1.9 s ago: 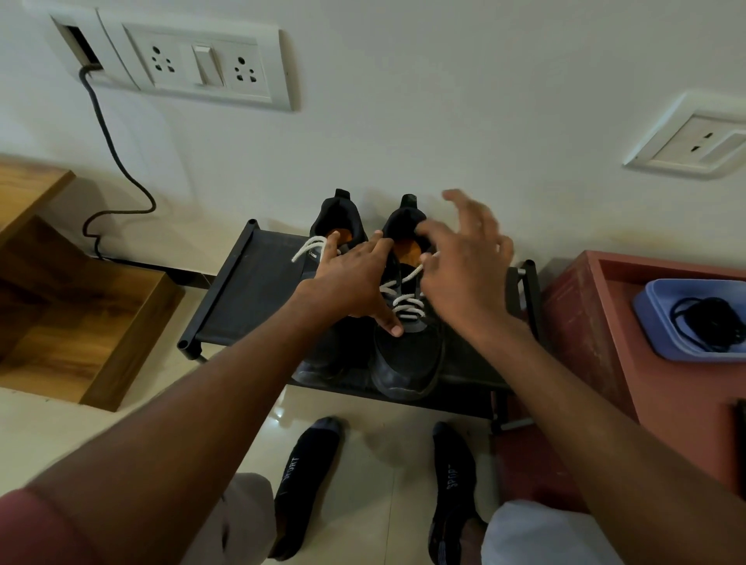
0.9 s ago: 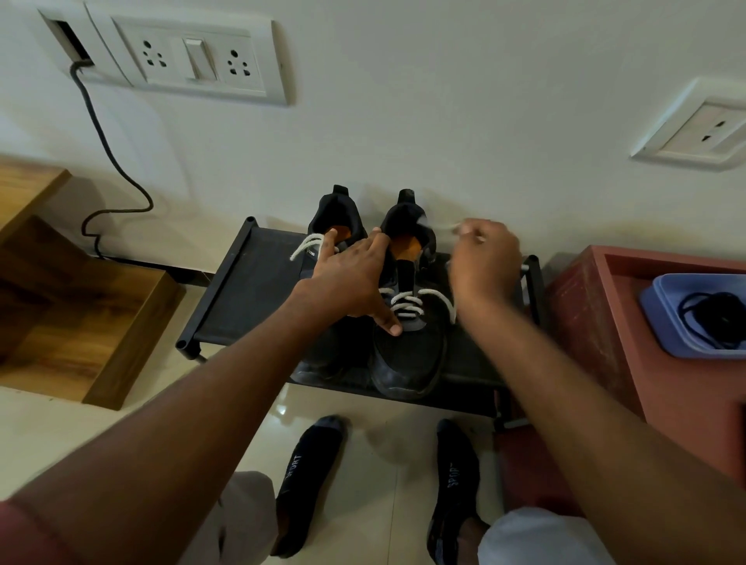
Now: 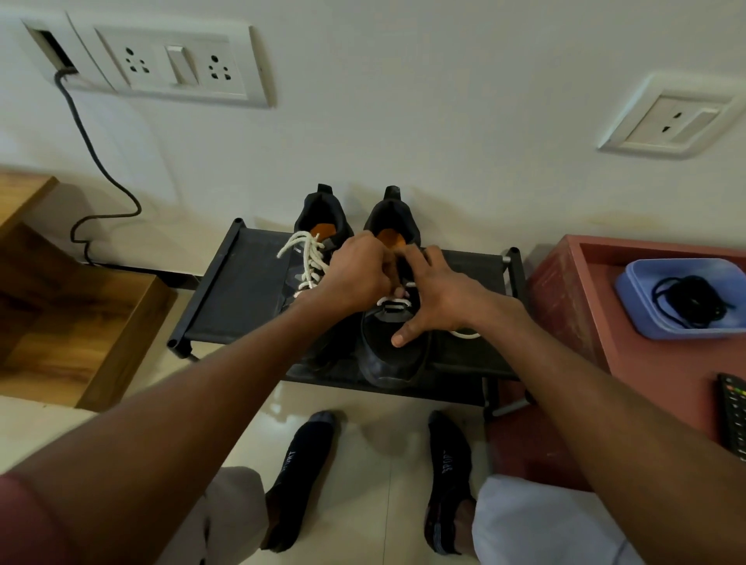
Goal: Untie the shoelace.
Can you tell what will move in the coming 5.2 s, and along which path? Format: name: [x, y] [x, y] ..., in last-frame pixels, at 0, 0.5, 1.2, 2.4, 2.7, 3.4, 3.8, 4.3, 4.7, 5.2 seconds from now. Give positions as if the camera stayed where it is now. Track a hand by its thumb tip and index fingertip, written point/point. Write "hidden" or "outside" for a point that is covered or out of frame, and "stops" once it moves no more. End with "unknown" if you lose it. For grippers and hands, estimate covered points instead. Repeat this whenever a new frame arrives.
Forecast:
white shoelace: [399, 299] [395, 297] [401, 297] [387, 291] [362, 270] [368, 276] [378, 291] [383, 295] [393, 294] [389, 298]
left hand: [393, 283]/[390, 285] [404, 281]/[395, 277] [384, 280]/[378, 289] [391, 253]/[376, 267] [347, 191]/[347, 205] [363, 183]/[354, 198] [369, 233]/[361, 244] [370, 279]/[358, 228] [386, 332]/[385, 234] [388, 333]/[378, 228]
right hand: [398, 347]/[392, 258] [397, 345]/[398, 256] [394, 350]/[399, 252] [398, 346]/[404, 247] [406, 338]/[406, 253] [398, 336]/[403, 252] [400, 337]/[409, 260] [391, 283]/[391, 285] [413, 263]/[411, 266] [385, 275]/[392, 274]

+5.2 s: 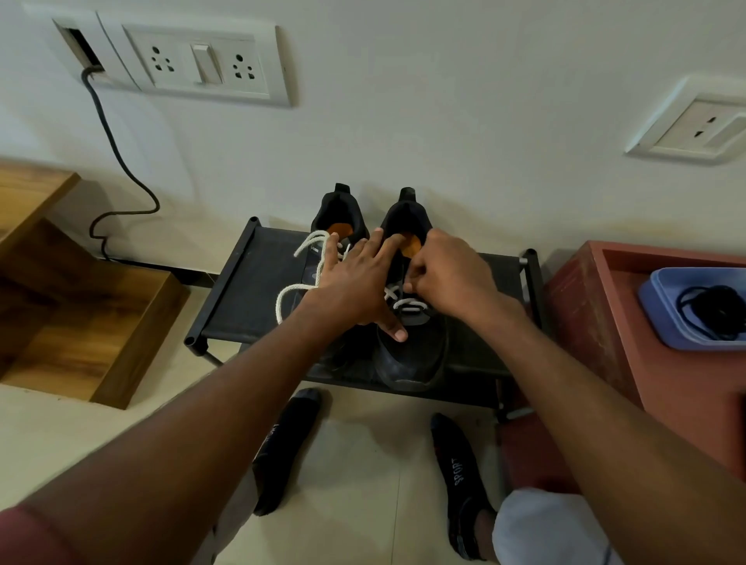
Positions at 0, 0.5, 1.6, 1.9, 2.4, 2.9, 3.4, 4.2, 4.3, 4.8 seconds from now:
white shoelace: [406, 301] [406, 298] [408, 295] [431, 269] [414, 294] [446, 295] [429, 301] [425, 301] [423, 303] [414, 305]
left hand: [403, 336]/[395, 230] [404, 334]/[396, 232] [401, 333]/[394, 232] [401, 332]/[396, 233] [400, 335]/[391, 235] [420, 320]/[415, 262] [413, 289]/[411, 289] [424, 296]/[416, 291] [419, 292]/[415, 290] [413, 290]/[413, 283]
right hand: [401, 278]/[408, 277] [403, 285]/[409, 273] [406, 258]/[406, 260] [452, 192]/[446, 199] [412, 257]/[411, 257] [472, 259]/[483, 255] [413, 351]/[409, 257] [408, 348]/[414, 247] [406, 348]/[414, 247] [405, 366]/[411, 250]

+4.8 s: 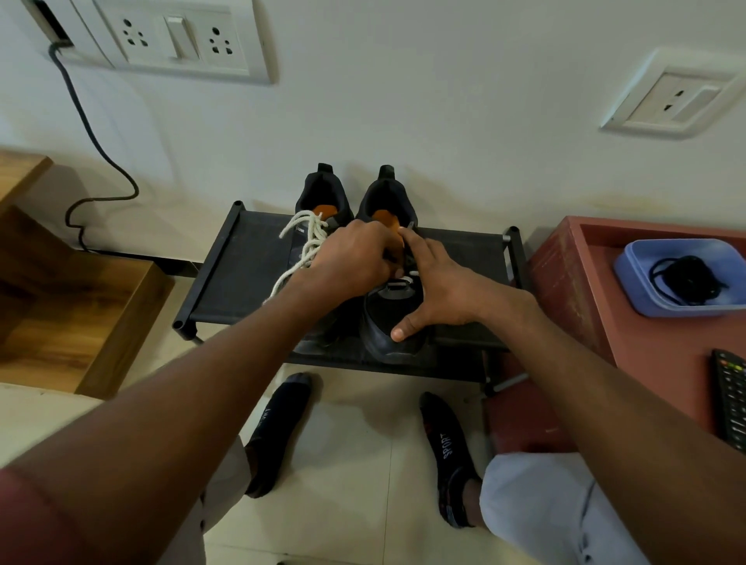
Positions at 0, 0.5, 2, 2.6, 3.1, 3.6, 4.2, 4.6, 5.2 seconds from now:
white shoelace: [400, 281] [384, 267] [378, 267] [360, 258] [365, 274] [385, 275] [386, 280] [397, 271] [392, 266]
left hand: [399, 266]/[399, 259] [386, 224]/[378, 234] [388, 216]/[388, 220] [359, 163]/[362, 172] [351, 254]/[351, 244] [389, 315]/[390, 218] [388, 314]/[374, 213] stops
right hand: [393, 339]/[396, 227] [392, 341]/[403, 228] [406, 337]/[394, 231] [410, 333]/[397, 232] [386, 273]/[390, 262] [397, 268]/[394, 272] [382, 267]/[383, 266] [406, 240]/[401, 231] [408, 238]/[400, 214]

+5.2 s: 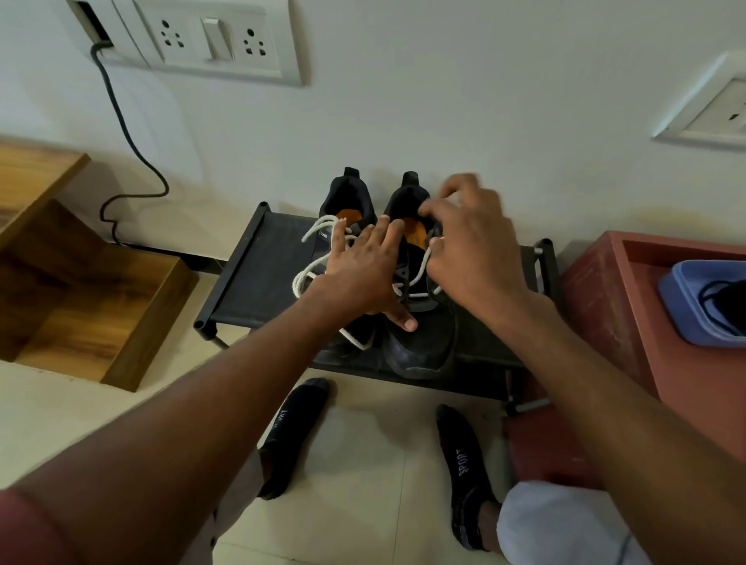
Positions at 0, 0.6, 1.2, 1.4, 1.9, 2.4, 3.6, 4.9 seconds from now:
white shoelace: [417, 277] [424, 262] [414, 285] [436, 261] [412, 272] [431, 270] [443, 287] [499, 241]
left hand: [413, 325]/[397, 217] [412, 325]/[397, 217] [413, 325]/[395, 217] [412, 324]/[395, 216] [412, 325]/[397, 218] [412, 325]/[400, 219] [397, 317]/[395, 262] [447, 333]/[406, 220]
right hand: [435, 248]/[428, 224] [437, 227]/[439, 192] [416, 259]/[418, 257] [490, 176]/[482, 178] [404, 284]/[413, 264] [434, 211]/[440, 212] [459, 257]/[464, 261] [569, 160]/[568, 157]

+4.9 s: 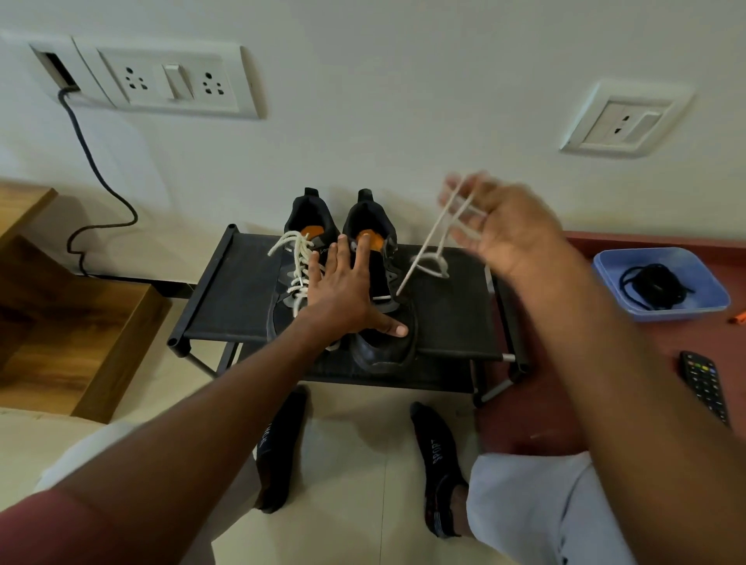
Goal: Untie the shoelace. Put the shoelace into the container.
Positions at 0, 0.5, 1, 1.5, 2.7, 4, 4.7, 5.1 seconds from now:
white shoelace: [436, 242] [398, 292] [432, 271] [400, 284] [442, 242] [438, 280] stops
left hand: [405, 329]/[362, 231] [393, 328]/[355, 227] [391, 330]/[370, 231] [392, 329]/[369, 230] [444, 289]/[420, 230] [417, 238]/[417, 221] [286, 222]/[290, 226] [303, 223]/[279, 242]
right hand: [483, 172]/[481, 170] [388, 311]/[403, 290] [433, 235]/[431, 236] [385, 308]/[404, 289] [441, 203]/[439, 215] [477, 255]/[470, 253] [322, 242]/[316, 237] [320, 231]/[307, 217]

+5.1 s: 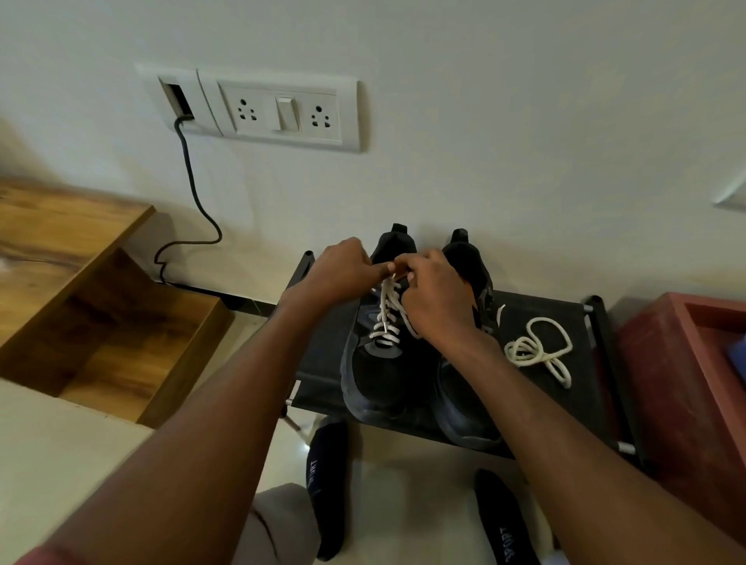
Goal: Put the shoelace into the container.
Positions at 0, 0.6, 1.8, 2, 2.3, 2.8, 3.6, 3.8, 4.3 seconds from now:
white shoelace: [388, 306] [387, 293] [387, 308] [387, 308] [387, 307] [389, 306] [382, 291] [387, 298] [389, 308]
left hand: [392, 263]/[365, 281] [377, 248]/[370, 259] [375, 278]/[383, 279] [393, 292]/[393, 281] [390, 292]/[389, 277] [379, 284]/[383, 280] [342, 168]/[344, 197] [316, 226]/[316, 251] [391, 316]/[398, 276]
right hand: [411, 274]/[397, 257] [426, 254]/[412, 260] [448, 257]/[470, 277] [465, 253]/[460, 245] [420, 279]/[402, 280] [412, 281]/[410, 281] [391, 282]/[390, 291] [446, 209]/[437, 207] [426, 297]/[451, 248]

